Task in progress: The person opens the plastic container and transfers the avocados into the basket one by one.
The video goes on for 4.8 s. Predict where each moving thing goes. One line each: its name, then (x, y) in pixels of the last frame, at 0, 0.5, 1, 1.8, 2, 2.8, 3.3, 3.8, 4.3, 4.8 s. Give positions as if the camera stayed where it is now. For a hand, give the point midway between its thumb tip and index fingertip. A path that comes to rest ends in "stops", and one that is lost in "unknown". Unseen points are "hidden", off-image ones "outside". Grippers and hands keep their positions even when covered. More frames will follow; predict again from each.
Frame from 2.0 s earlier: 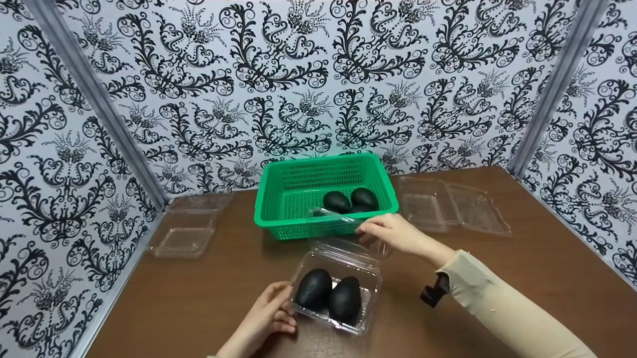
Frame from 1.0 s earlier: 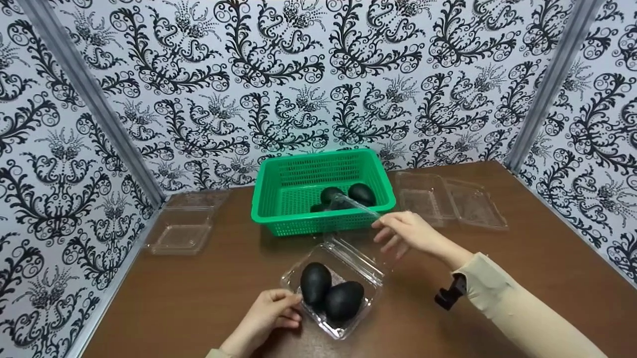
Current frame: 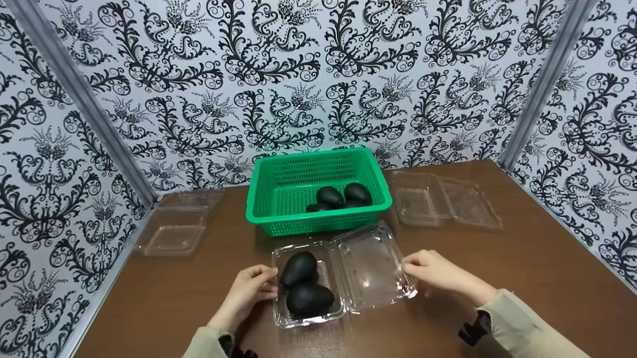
right hand: (403, 275) (411, 283) (409, 288) (399, 274) (386, 267) (325, 279) (312, 295) (307, 295) (304, 299) (303, 300)

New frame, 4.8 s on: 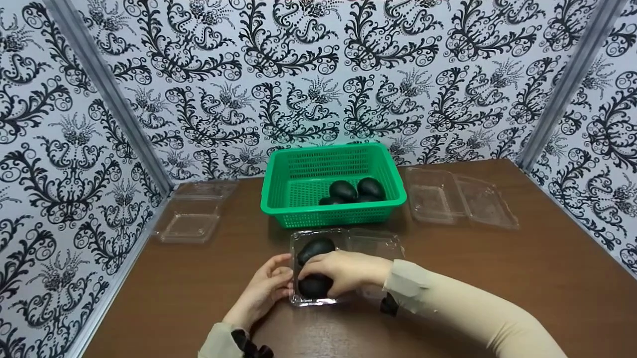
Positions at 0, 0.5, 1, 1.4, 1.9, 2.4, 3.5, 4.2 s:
dark avocado: (318, 284) (318, 284) (318, 284) (318, 283) (318, 283) (321, 282) (327, 271) (331, 261)
right hand: (315, 291) (316, 291) (316, 289) (316, 290) (317, 290) (319, 287) (325, 275) (329, 265)

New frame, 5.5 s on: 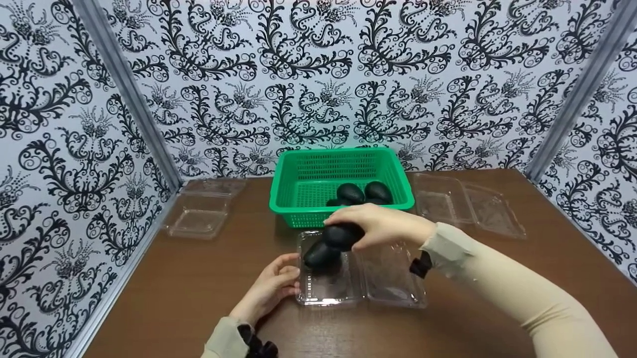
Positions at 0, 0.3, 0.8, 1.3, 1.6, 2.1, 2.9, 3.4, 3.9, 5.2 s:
dark avocado: (343, 235) (339, 228) (341, 215) (345, 205) (343, 200) (334, 196) (326, 182) (324, 182) (322, 184) (321, 192)
right hand: (342, 238) (338, 232) (338, 219) (341, 209) (341, 204) (331, 200) (321, 183) (320, 184) (318, 185) (318, 193)

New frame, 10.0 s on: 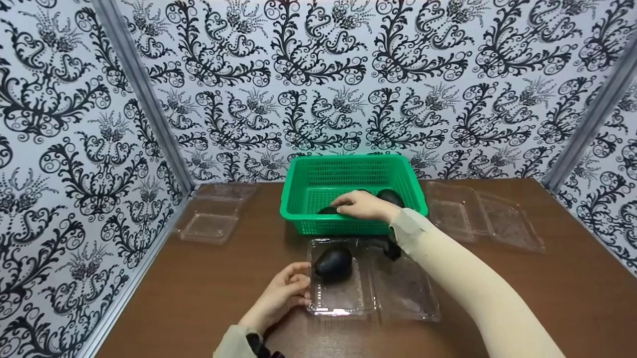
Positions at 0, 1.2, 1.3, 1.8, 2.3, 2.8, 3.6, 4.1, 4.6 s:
right hand: (336, 210) (332, 272) (331, 274) (328, 275) (327, 274) (328, 276) (333, 280) stops

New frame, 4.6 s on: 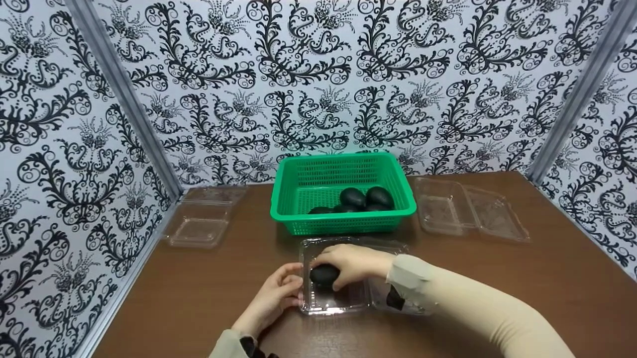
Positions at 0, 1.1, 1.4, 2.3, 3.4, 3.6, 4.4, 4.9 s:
dark avocado: (327, 273) (330, 267) (331, 262) (332, 247) (333, 208) (330, 201) (332, 187) (331, 186)
right hand: (326, 281) (327, 276) (328, 270) (330, 253) (330, 215) (327, 207) (329, 187) (330, 192)

